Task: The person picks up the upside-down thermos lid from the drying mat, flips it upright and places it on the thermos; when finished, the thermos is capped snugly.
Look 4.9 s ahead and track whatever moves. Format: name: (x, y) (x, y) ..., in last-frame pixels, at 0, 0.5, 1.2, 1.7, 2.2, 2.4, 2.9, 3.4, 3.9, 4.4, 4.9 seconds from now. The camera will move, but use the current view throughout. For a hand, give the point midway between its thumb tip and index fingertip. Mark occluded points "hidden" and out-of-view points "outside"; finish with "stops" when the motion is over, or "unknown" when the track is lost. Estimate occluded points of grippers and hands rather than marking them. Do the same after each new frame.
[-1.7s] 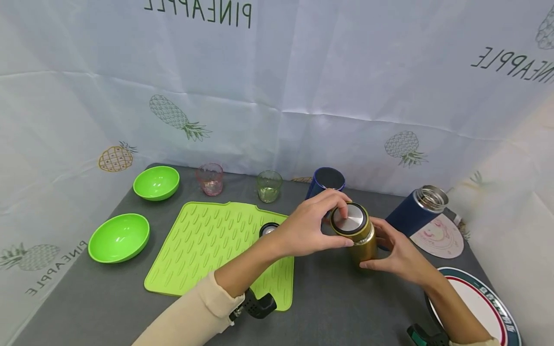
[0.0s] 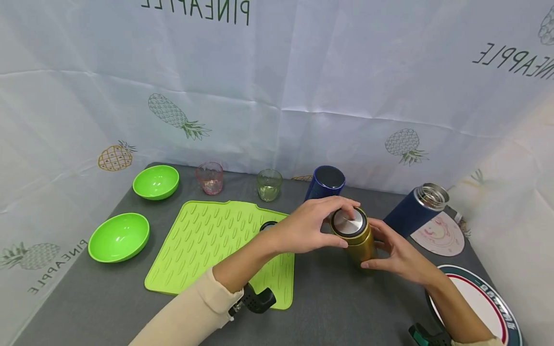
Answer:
left hand: (353, 235) (360, 237) (358, 238) (361, 233) (362, 234) (359, 236) (361, 235) (364, 229) (361, 232) stops

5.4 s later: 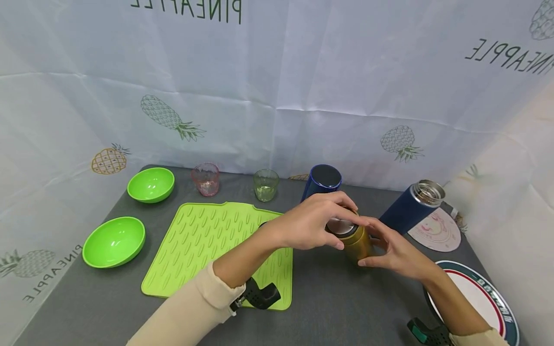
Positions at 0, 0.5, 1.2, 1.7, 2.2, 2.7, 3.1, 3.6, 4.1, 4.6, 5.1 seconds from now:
gold thermos body: (357, 247) (360, 245) (356, 248) (356, 248) (358, 238) (361, 222) (358, 212) stops
gold lid with silver top: (342, 226) (344, 223) (341, 227) (341, 227) (357, 210) (373, 190) (375, 184) stops
left hand: (357, 240) (361, 231) (353, 244) (352, 243) (344, 230) (292, 234) (261, 235) (260, 232) (266, 237) (270, 238) (266, 233)
right hand: (358, 241) (360, 240) (358, 242) (359, 242) (365, 234) (368, 218) (366, 211) (363, 208) (364, 208) (364, 209) (379, 224)

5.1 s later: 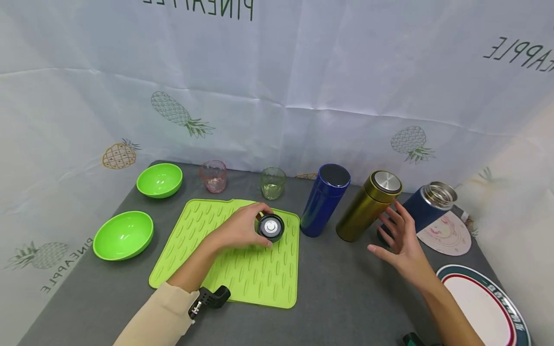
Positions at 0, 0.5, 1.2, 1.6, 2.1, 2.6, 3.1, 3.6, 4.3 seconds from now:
navy lid with black top: (271, 227) (281, 216) (314, 229) (317, 231) (320, 229) (320, 227) (320, 225) stops
left hand: (273, 232) (283, 217) (312, 231) (315, 232) (315, 226) (310, 219) (308, 224) (308, 219) (313, 225)
right hand: (387, 226) (384, 233) (330, 232) (323, 236) (326, 235) (328, 235) (332, 226) stops

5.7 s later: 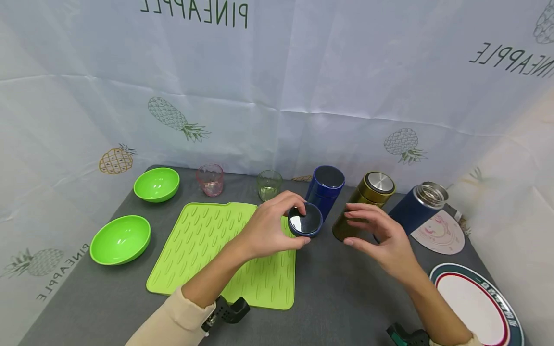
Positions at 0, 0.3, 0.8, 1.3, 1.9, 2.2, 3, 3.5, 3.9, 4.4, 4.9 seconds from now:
navy lid with black top: (305, 220) (301, 220) (301, 220) (301, 221) (301, 221) (301, 220) (313, 212) (336, 215) (346, 221) (346, 225) (346, 227)
matte navy thermos body: (413, 212) (413, 212) (413, 212) (413, 212) (408, 215) (408, 217) (385, 241) (364, 246) (360, 250) stops
left hand: (306, 231) (304, 230) (305, 230) (304, 230) (305, 231) (303, 230) (315, 224) (339, 227) (349, 233) (347, 236) (352, 239)
right hand: (351, 231) (414, 221) (456, 214) (425, 214) (419, 214) (420, 216) (392, 241) (366, 244) (360, 245) stops

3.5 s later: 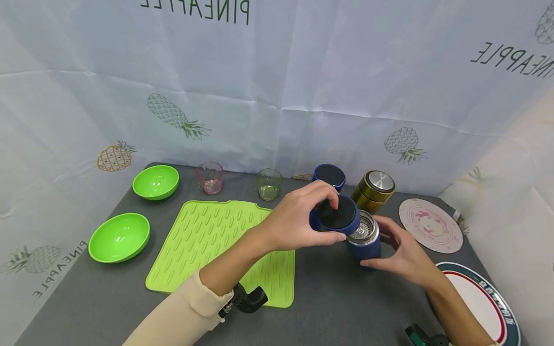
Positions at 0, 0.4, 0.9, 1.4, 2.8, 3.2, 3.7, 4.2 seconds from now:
navy lid with black top: (337, 214) (347, 220) (347, 224) (347, 226) (338, 228) stops
left hand: (340, 226) (350, 232) (348, 235) (353, 238) (354, 237) (354, 234) (353, 234) (350, 238)
right hand: (366, 243) (360, 244) (357, 246) stops

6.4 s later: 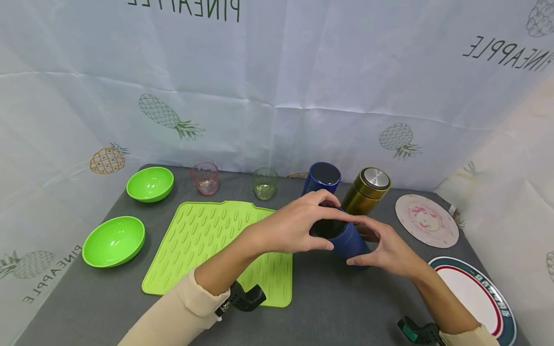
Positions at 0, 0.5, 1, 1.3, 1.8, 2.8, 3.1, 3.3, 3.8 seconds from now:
navy lid with black top: (329, 228) (329, 229) (327, 225) (328, 224) (326, 228) (402, 210) (431, 190) (428, 188) (423, 185)
matte navy thermos body: (349, 244) (349, 245) (349, 242) (349, 242) (347, 244) (383, 234) (403, 217) (400, 215) (396, 210)
left hand: (344, 237) (344, 239) (342, 232) (344, 233) (341, 238) (312, 230) (285, 231) (277, 232) (260, 235)
right hand: (347, 243) (347, 244) (347, 240) (347, 241) (346, 242) (393, 232) (412, 215) (409, 210) (406, 205)

